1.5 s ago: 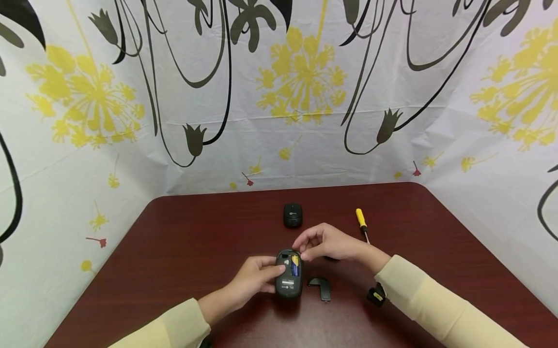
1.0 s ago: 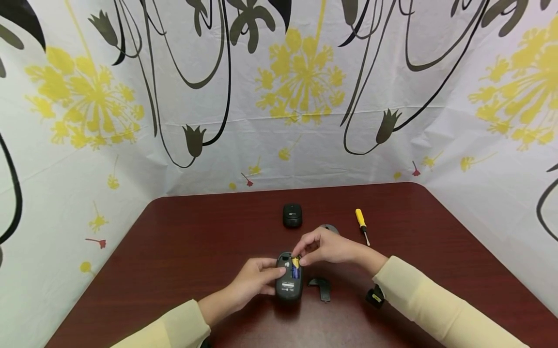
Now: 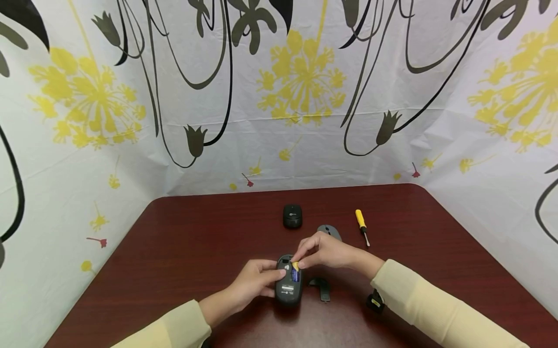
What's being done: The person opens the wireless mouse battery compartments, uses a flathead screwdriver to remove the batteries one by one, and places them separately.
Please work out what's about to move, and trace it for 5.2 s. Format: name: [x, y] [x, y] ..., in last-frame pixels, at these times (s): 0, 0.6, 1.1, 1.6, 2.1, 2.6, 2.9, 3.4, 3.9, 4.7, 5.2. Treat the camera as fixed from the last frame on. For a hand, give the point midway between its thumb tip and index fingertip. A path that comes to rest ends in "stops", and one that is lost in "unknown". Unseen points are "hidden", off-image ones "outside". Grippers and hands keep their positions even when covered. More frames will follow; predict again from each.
dark wireless mouse: [289, 279] [287, 280] [289, 280] [289, 279] [284, 275] [279, 271] [273, 267] [264, 263] [251, 253] [219, 235] [201, 234]
blue and yellow battery: [296, 272] [294, 271] [296, 270] [299, 258] [314, 251] [328, 255] [332, 261] [339, 276] [342, 282] stops
left hand: [292, 270] [291, 271] [293, 271] [292, 270] [286, 267] [281, 263] [274, 260] [264, 255] [251, 247] [216, 229] [198, 228]
right hand: [300, 265] [297, 263] [299, 262] [305, 249] [320, 243] [328, 245] [332, 253] [340, 269] [343, 278] [345, 280] [348, 280]

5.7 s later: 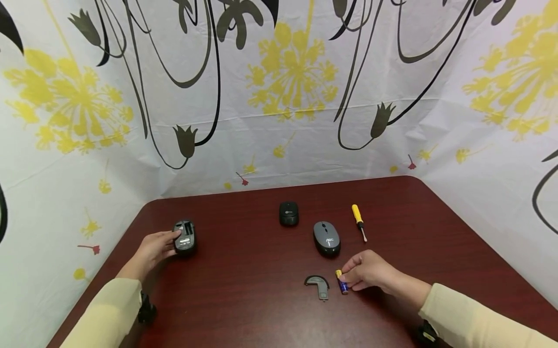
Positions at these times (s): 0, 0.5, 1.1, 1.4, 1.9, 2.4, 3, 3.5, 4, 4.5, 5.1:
left hand: [183, 232] [181, 235] [181, 238] [181, 239] [179, 239] [175, 234] [199, 221] [247, 220] [292, 235] [313, 244] [323, 244]
right hand: [346, 278] [346, 279] [346, 278] [346, 278] [346, 279] [347, 277] [349, 255] [350, 233] [343, 232] [343, 240] [340, 242]

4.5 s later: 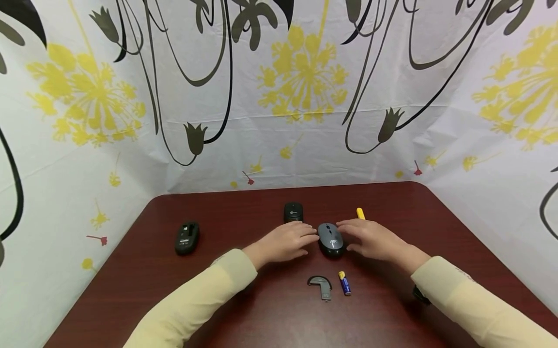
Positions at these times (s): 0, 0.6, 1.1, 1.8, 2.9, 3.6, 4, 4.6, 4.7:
grey and black wireless mouse: [330, 240] [330, 240] [331, 240] [330, 240] [327, 236] [318, 240] [309, 245] [302, 250] [301, 251]
curved black battery cover: hidden hidden hidden hidden hidden [319, 231] [311, 232] [304, 233] [303, 234]
left hand: [318, 245] [327, 245] [331, 245] [332, 241] [323, 237] [313, 234] [303, 234] [296, 237] [295, 237]
right hand: [348, 241] [345, 244] [343, 243] [342, 243] [341, 236] [330, 233] [322, 234] [315, 237] [315, 238]

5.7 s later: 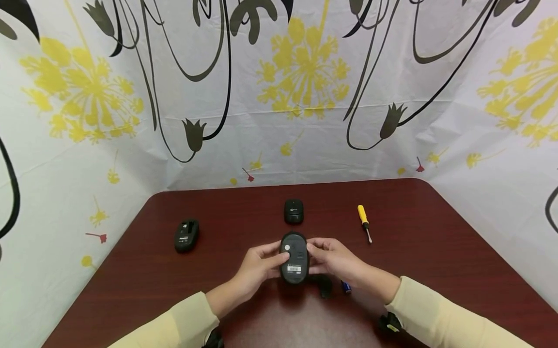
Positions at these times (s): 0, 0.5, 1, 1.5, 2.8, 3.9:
grey and black wireless mouse: [294, 258] [291, 261] [291, 264] [292, 265] [289, 266] [286, 269]
curved black battery cover: [297, 243] [294, 245] [294, 248] [295, 248] [293, 243] [305, 231]
left hand: [293, 248] [290, 251] [291, 253] [292, 255] [290, 257] [286, 258]
right hand: [307, 247] [305, 243] [295, 247] [295, 248] [297, 239] [314, 227]

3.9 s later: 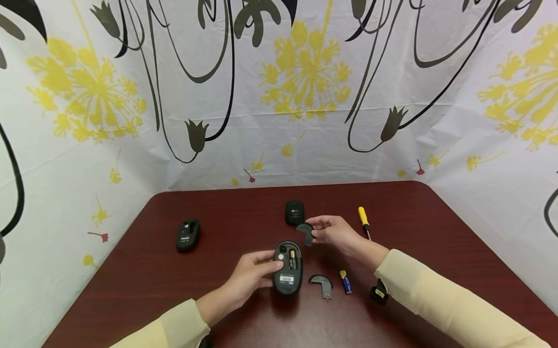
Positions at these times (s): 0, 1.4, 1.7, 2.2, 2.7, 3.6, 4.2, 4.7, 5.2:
curved black battery cover: [307, 232] [301, 250] stops
right hand: [315, 228] [309, 246] [309, 247] [309, 248] [310, 248] [334, 215] [361, 204] [371, 205] [370, 211]

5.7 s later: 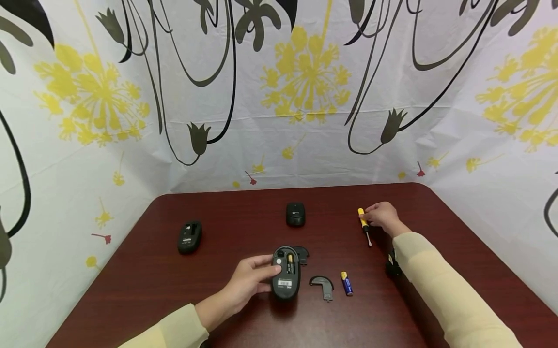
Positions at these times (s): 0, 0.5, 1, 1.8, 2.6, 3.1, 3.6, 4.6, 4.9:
yellow-handled screwdriver: [364, 224] [366, 224] [360, 222] [352, 215] [329, 212] [312, 220] [302, 231] [294, 238] [298, 232]
right hand: [368, 215] [370, 216] [366, 211] [360, 201] [336, 196] [318, 209] [306, 225] [293, 233] [298, 224]

